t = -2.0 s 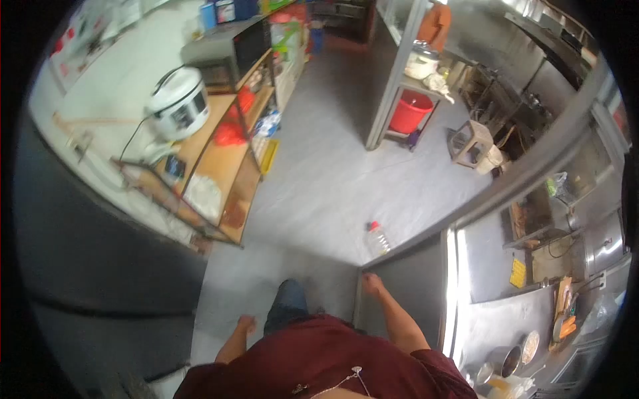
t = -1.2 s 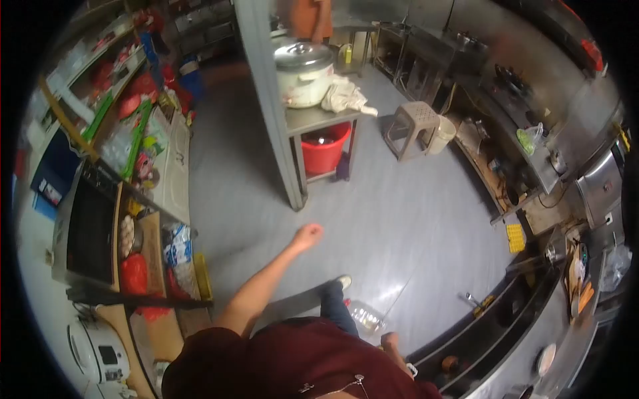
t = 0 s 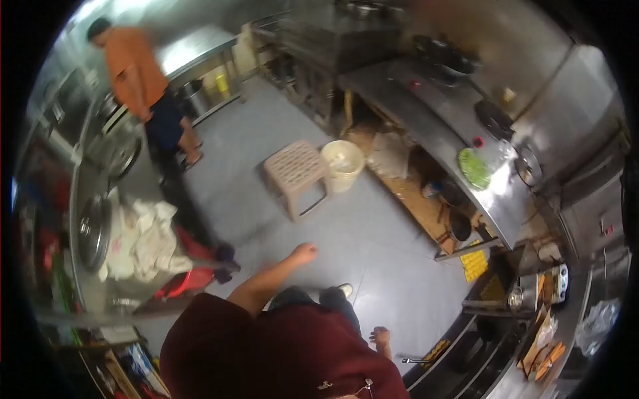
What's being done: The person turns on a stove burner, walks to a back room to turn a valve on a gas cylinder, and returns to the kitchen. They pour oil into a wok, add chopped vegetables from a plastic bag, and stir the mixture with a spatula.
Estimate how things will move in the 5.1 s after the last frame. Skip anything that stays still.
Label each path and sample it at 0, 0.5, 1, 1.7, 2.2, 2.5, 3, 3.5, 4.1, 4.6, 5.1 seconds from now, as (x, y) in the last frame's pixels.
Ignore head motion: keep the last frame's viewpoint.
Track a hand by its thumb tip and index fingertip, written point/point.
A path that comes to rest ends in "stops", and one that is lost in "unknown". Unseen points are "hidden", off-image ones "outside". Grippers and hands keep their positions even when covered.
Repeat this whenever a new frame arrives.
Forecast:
left hand: (317, 254)/(315, 254) (373, 138)/(367, 142) (407, 89)/(404, 91) (408, 84)/(409, 92) (409, 80)/(407, 86) (407, 83)/(400, 84) (405, 83)/(406, 87) (414, 85)/(410, 79) (332, 286)/(334, 290) (260, 381)/(264, 380) outside
right hand: (375, 327)/(373, 328) (423, 241)/(421, 240) (432, 221)/(429, 225) (435, 214)/(432, 217) (431, 232)/(427, 234) (431, 223)/(427, 226) (423, 230)/(419, 232) (427, 243)/(424, 245) (418, 220)/(418, 218) (272, 320)/(273, 316) (173, 355)/(173, 352)

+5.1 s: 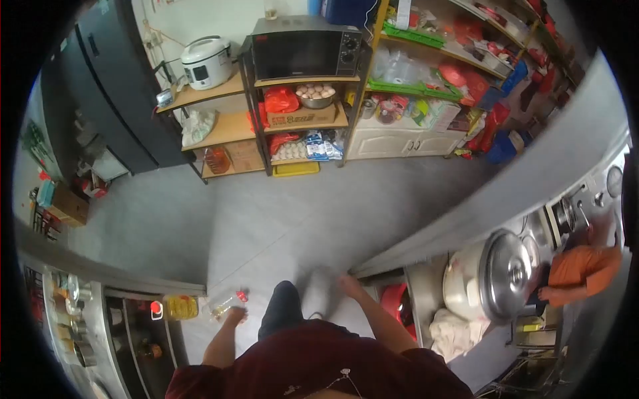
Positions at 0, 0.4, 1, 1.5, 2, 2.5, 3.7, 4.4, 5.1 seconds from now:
left hand: (246, 310)/(247, 315) (292, 187)/(285, 191) (391, 146)/(387, 146) (495, 140)/(492, 142) (494, 144)/(492, 143) (544, 157)/(542, 157) (577, 226)/(575, 226) (577, 249)/(576, 249) (582, 286)/(580, 285)
right hand: (338, 284)/(340, 282) (360, 219)/(360, 221) (461, 175)/(458, 177) (478, 216)/(474, 218) (525, 187)/(524, 188) (535, 186)/(534, 189) (558, 222)/(556, 221) (576, 277)/(574, 278) (585, 320)/(583, 323)

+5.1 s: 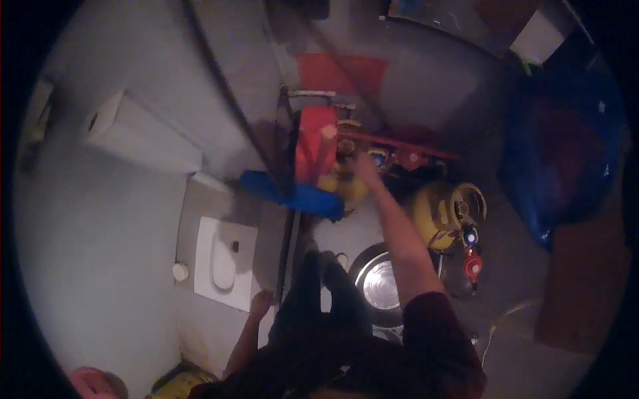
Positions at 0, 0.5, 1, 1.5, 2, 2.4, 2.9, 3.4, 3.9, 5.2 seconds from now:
gas cylinder valve handwheel: (346, 147) (348, 150) (342, 148) (341, 147) (339, 147) (337, 149) (343, 151) (345, 153) (343, 162) (348, 151)
left hand: (272, 295)/(270, 297) (257, 265)/(259, 267) (261, 248)/(264, 248) (312, 189)/(291, 164) (318, 183)/(308, 176) (326, 161)/(318, 147) (318, 161)/(304, 148) (317, 168)/(304, 160) (313, 163)/(302, 160) (324, 164)/(307, 155)
right hand: (345, 161)/(354, 158) (341, 145)/(344, 145) (340, 148)/(339, 144) (341, 143)/(340, 142) (341, 144)/(342, 141) (343, 139)/(342, 137) (344, 139)/(344, 137) (342, 148)/(340, 146) (331, 139)/(328, 138) (375, 153)/(369, 143)

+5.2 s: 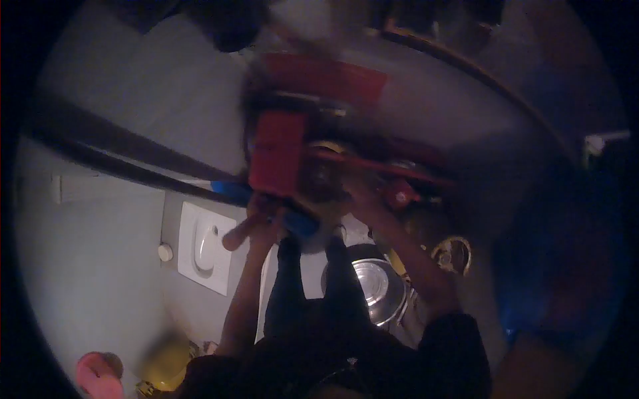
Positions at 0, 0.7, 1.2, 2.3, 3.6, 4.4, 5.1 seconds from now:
left hand: (282, 209)/(264, 197) (312, 242)/(307, 228) (308, 257)/(307, 249) (317, 396)/(320, 391) outside outside outside
right hand: (344, 200)/(340, 186) (439, 255)/(450, 249) (436, 277)/(451, 276) outside outside outside outside

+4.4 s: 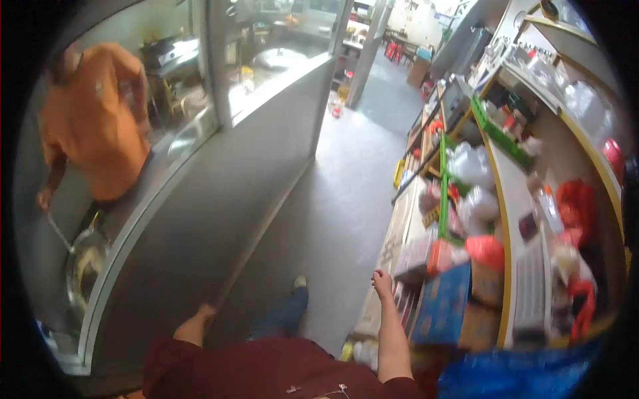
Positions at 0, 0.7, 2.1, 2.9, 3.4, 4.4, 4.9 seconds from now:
empty clear plastic bottle with red cap: (336, 108) (336, 108) (336, 108) (333, 111) (331, 88) stops
left hand: (220, 305)/(215, 308) (347, 160)/(343, 164) (340, 88)/(339, 90) (339, 108)/(335, 110) (332, 77)/(328, 78) (324, 86)/(323, 88) (285, 70)/(285, 72)
right hand: (374, 272)/(372, 273) (399, 196)/(399, 200) (370, 80)/(369, 82) (363, 95)/(365, 96) (361, 95)/(362, 96) (357, 88)/(357, 89) (324, 64)/(325, 67)

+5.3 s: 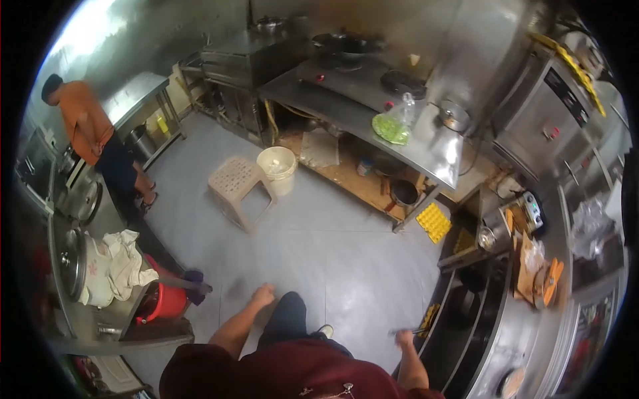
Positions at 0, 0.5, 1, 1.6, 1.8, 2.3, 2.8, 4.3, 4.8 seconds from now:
left hand: (271, 293)/(271, 292) (299, 132)/(295, 138) (321, 80)/(314, 80) (314, 81)/(316, 86) (315, 78)/(318, 85) (317, 77)/(317, 81) (319, 78)/(317, 76) (320, 74)/(314, 81) (319, 74)/(319, 81)
right hand: (396, 333)/(396, 337) (370, 246)/(370, 250) (386, 199)/(386, 205) (351, 176)/(350, 181) (357, 178)/(355, 183) (350, 205)/(347, 211) (355, 196)/(351, 202) (357, 201)/(353, 207) (377, 197)/(375, 203)

